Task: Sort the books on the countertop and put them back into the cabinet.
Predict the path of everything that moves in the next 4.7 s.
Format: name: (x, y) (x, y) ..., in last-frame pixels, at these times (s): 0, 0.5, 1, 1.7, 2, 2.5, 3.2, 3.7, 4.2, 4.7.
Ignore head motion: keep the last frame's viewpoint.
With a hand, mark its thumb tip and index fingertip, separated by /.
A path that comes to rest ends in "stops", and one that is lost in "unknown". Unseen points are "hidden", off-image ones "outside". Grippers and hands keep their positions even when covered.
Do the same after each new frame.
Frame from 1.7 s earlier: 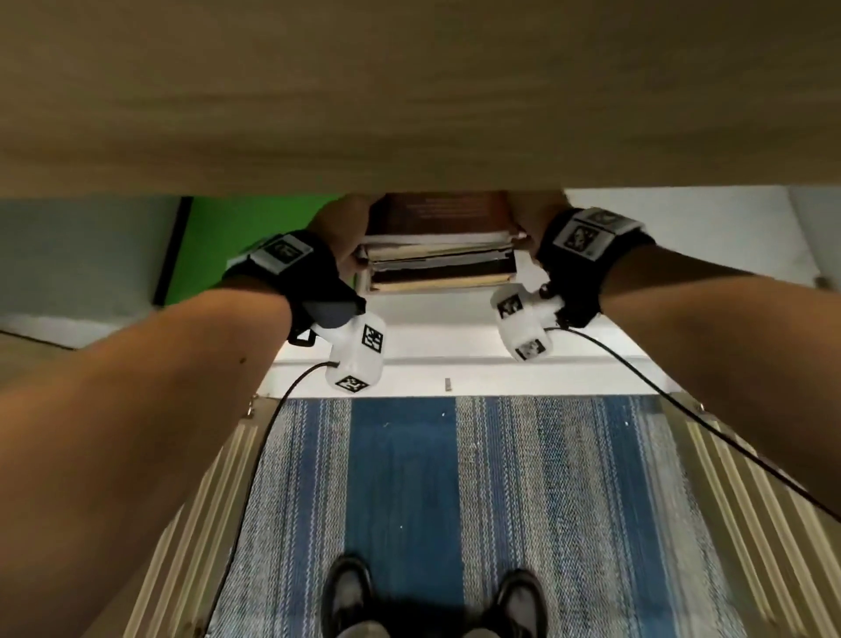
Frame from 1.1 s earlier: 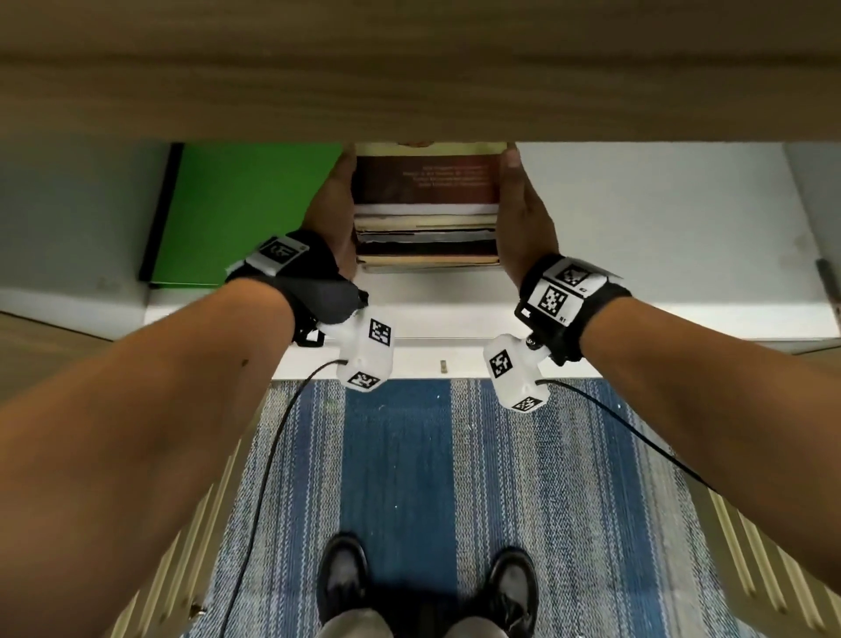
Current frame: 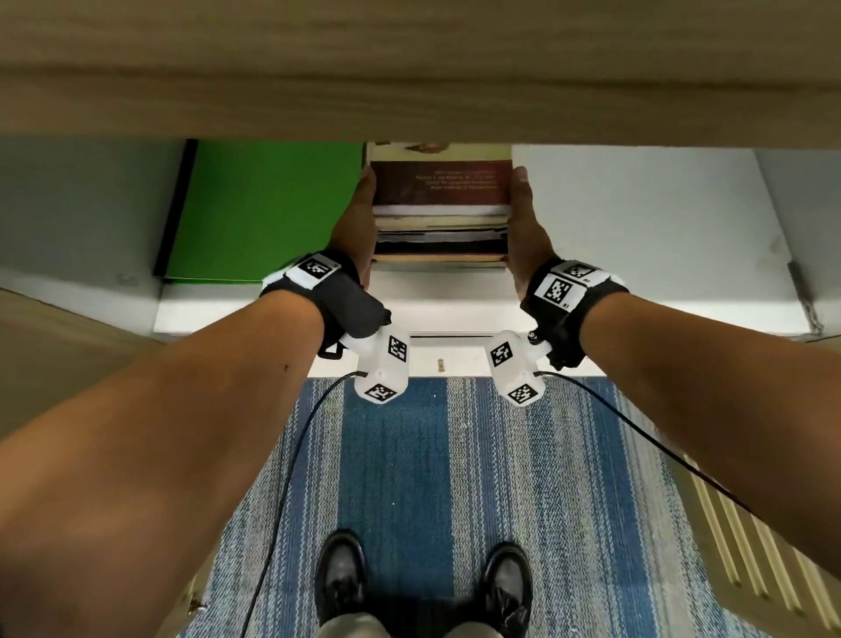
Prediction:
large cream cookbook: hidden hidden outside outside outside outside (180, 41) stops
right hand: (517, 161)/(481, 181) (535, 190)/(515, 214) outside/(508, 637) unknown

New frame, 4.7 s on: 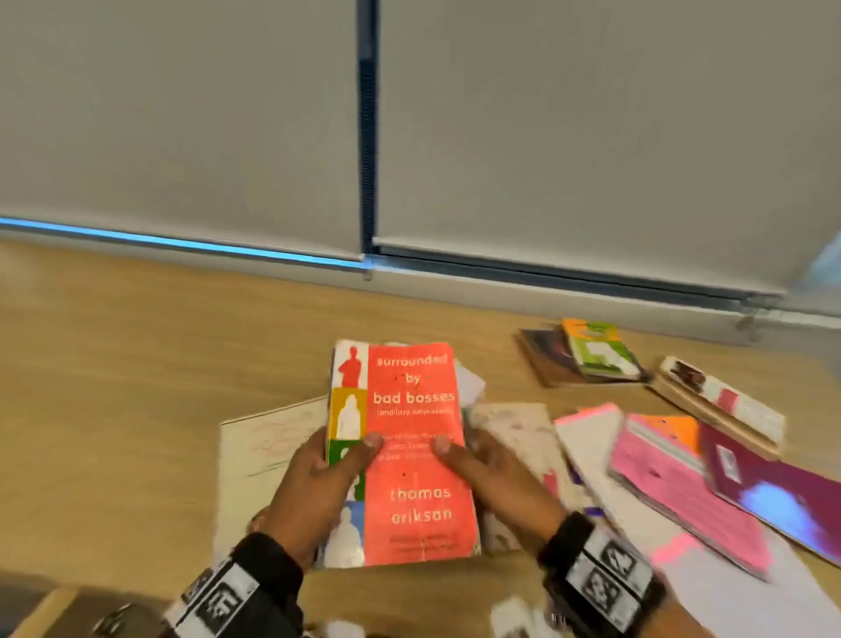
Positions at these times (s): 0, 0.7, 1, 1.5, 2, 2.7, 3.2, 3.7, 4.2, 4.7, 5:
red Surrounded by Bad Bosses book: (399, 453) (293, 489) (255, 435) stops
brown The Keys to Tulsa book: (552, 358) (552, 358) (552, 358) (552, 358) (564, 366) (582, 381) (586, 347) (522, 316) (380, 371) (290, 451) (177, 499)
black Metro Manila's Best Restaurants guide: hidden hidden hidden hidden (641, 361) (643, 349) (645, 321) (575, 273) (431, 273) (363, 357) (416, 442)
white A Church in Search of Itself book: (720, 405) (720, 405) (720, 405) (720, 405) (720, 405) (732, 400) (778, 391) (742, 359) (578, 454) (457, 421) (457, 421)
left hand: (383, 436)/(384, 418) (240, 496)/(221, 489) (300, 431)/(284, 395) (540, 335)/(533, 323) (568, 355)/(549, 327) (584, 371)/(581, 355) (574, 354)/(574, 321) (505, 329)/(501, 298) (366, 430)/(347, 332) (281, 520)/(267, 427) (181, 541)/(158, 481)
right hand: (428, 442)/(439, 421) (279, 477)/(299, 470) (360, 431)/(377, 415) (617, 367)/(634, 355) (725, 352)/(753, 367) (748, 392)/(750, 386) (792, 371)/(790, 363) (754, 335)/(750, 329) (596, 441)/(586, 434) (398, 341)/(377, 348) (460, 351)/(443, 373)

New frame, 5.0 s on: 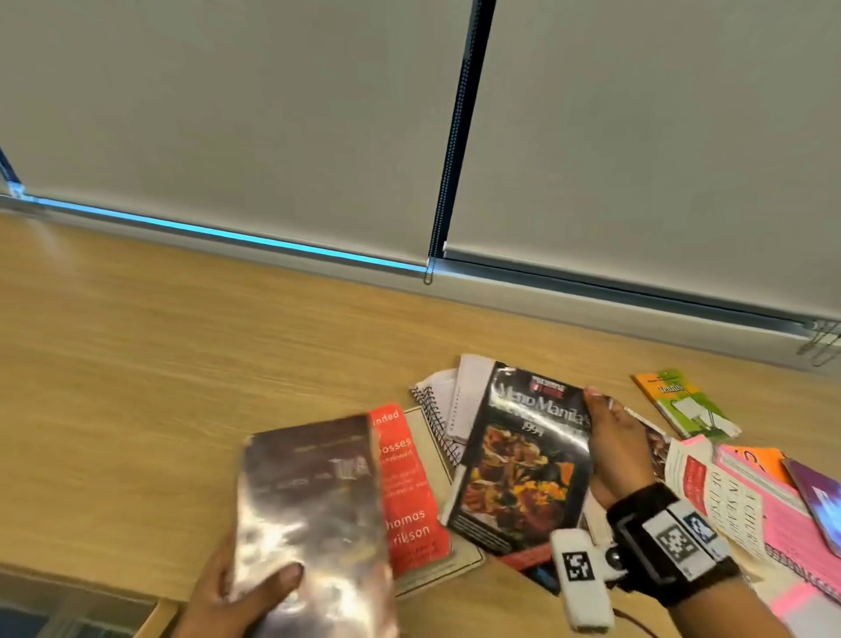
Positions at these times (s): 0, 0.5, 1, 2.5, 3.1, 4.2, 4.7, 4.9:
red Surrounded by Bad Bosses book: (402, 489) (402, 489) (402, 489) (334, 499) (118, 487) (277, 465) (341, 452) (372, 460)
brown The Keys to Tulsa book: (315, 529) (249, 503) (226, 538) (463, 481) (390, 487) (387, 492) (444, 486) (444, 486)
black Metro Manila's Best Restaurants guide: (523, 467) (477, 485) (402, 495) hidden hidden hidden hidden hidden
left hand: (325, 575)/(292, 508) (208, 496)/(215, 484) (191, 533)/(184, 522) (342, 489)/(321, 485) (90, 488)/(114, 497) (247, 460)/(267, 460) (305, 437)/(318, 439) (331, 427)/(341, 431)
right hand: (590, 379)/(563, 399) (493, 384)/(483, 399) (403, 433)/(412, 431) (486, 454)/(483, 444) (409, 459)/(406, 448) (417, 440)/(415, 431) (419, 422)/(414, 430) (400, 444)/(396, 436)

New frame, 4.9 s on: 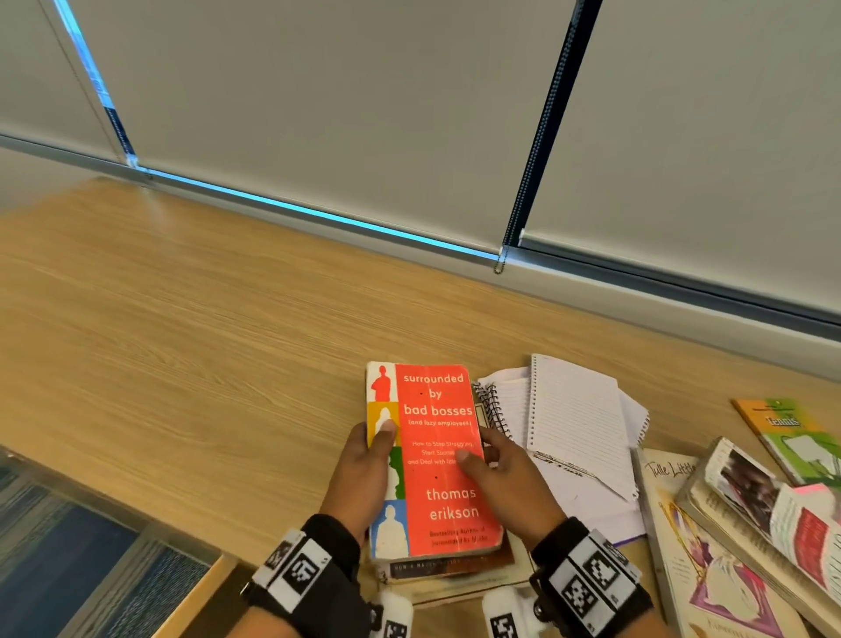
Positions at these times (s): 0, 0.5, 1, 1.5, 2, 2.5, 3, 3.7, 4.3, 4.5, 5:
red Surrounded by Bad Bosses book: (431, 460) (438, 476) stops
cream Tulle Little, Tulle Late book: (710, 553) (710, 553) (710, 553) (710, 553) (710, 553) (710, 553) (700, 542) (685, 524) hidden hidden hidden
white A Church in Search of Itself book: (771, 520) (771, 520) (771, 520) (814, 549) outside (762, 541) (754, 565) (700, 571) (462, 468) (446, 462) (442, 459)
left hand: (391, 418)/(399, 422) (412, 458)/(405, 432) (414, 473)/(376, 436) (695, 467)/(694, 457) (736, 485)/(699, 436) (713, 520)/(707, 510) (719, 584)/(681, 529) (611, 588)/(635, 511) (429, 446)/(435, 434) (412, 441)/(404, 436) (403, 439)/(394, 411)
right hand: (459, 444)/(456, 436) (455, 453)/(453, 441) (461, 449)/(458, 434) outside outside (760, 525)/(751, 516) (750, 562)/(752, 539) (688, 596)/(696, 562) (477, 431)/(466, 420) (458, 432)/(446, 430) (468, 457)/(467, 437)

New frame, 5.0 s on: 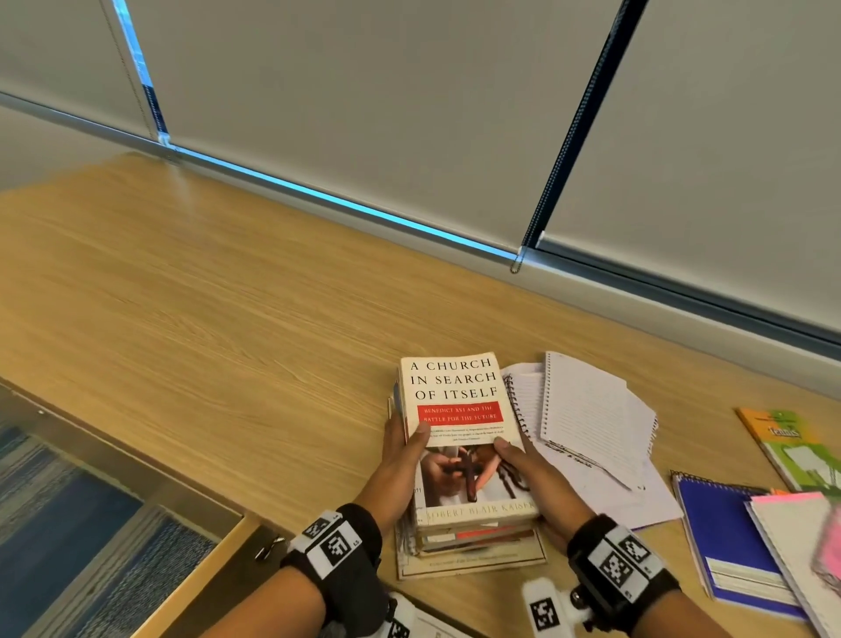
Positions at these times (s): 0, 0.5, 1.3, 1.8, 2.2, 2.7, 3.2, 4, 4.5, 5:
large cream cookbook: (470, 559) (470, 559) (470, 559) (470, 559) (470, 559) (470, 559) (470, 559) (444, 557) (459, 560) (443, 622)
red Surrounded by Bad Bosses book: (473, 535) (473, 535) (473, 535) (473, 535) (473, 535) (473, 535) (473, 535) (486, 608) (482, 586) outside
white A Church in Search of Itself book: (465, 438) (464, 441) (448, 432) (448, 432) (448, 432) (448, 432) (448, 432) (458, 520) (469, 502) (462, 557)
small green and orange Tennis book: (792, 450) (792, 450) (788, 449) (781, 429) (651, 409) (451, 414) (457, 418) (455, 436) (455, 412) (456, 450)
left hand: (432, 416)/(419, 392) (431, 416)/(420, 395) (711, 545)/(698, 521) (728, 502)/(708, 486) (645, 419)/(650, 398) (438, 409)/(428, 393) (441, 418)/(425, 429) (429, 461)/(441, 485) (435, 431)/(442, 451) (446, 494)/(444, 483)
right hand: (491, 438)/(485, 422) (496, 440)/(480, 436) (782, 462)/(835, 453) (795, 414)/(796, 423) (684, 394)/(662, 383) (468, 403)/(466, 392) (475, 446)/(470, 441) (486, 469)/(500, 489) (468, 443)/(475, 443) (474, 499)/(492, 472)

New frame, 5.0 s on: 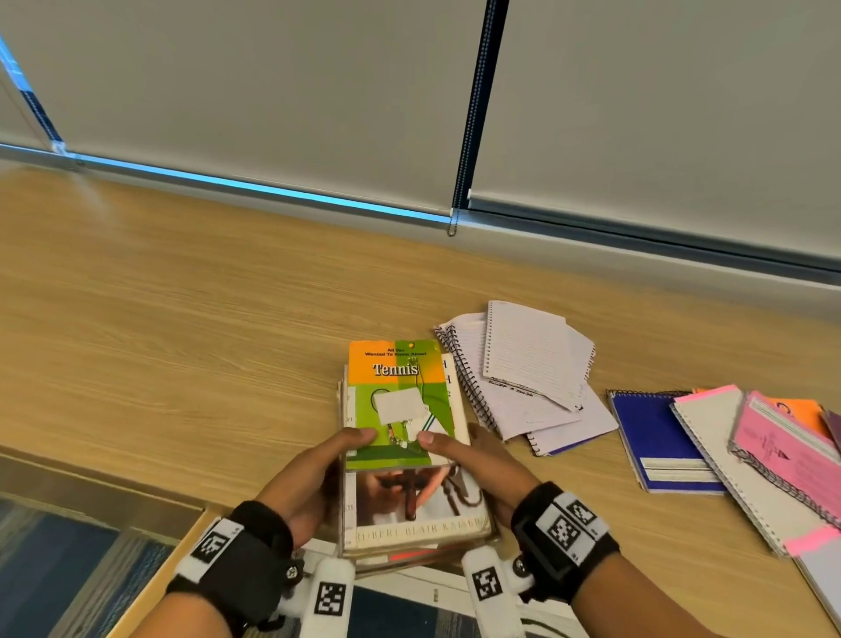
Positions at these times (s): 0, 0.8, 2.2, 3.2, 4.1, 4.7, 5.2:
large cream cookbook: (418, 566) (446, 365) (469, 568) hidden hidden hidden hidden
red Surrounded by Bad Bosses book: (414, 556) (425, 399) outside (561, 601) (541, 554) stops
cream Tulle Little, Tulle Late book: hidden (427, 435) hidden (560, 591) (541, 545) stops
white A Church in Search of Itself book: (414, 497) (430, 469) outside (558, 567) (543, 522) stops
small green and orange Tennis book: (398, 403) (424, 491) outside (556, 520) (541, 492) stops
left hand: (382, 438)/(389, 434) (383, 520)/(372, 409) unknown
right hand: (416, 442)/(441, 420) (458, 507)/(504, 362) outside (568, 543)/(555, 538) (551, 560)/(562, 521) (557, 536)/(585, 504) (558, 523)/(570, 497)

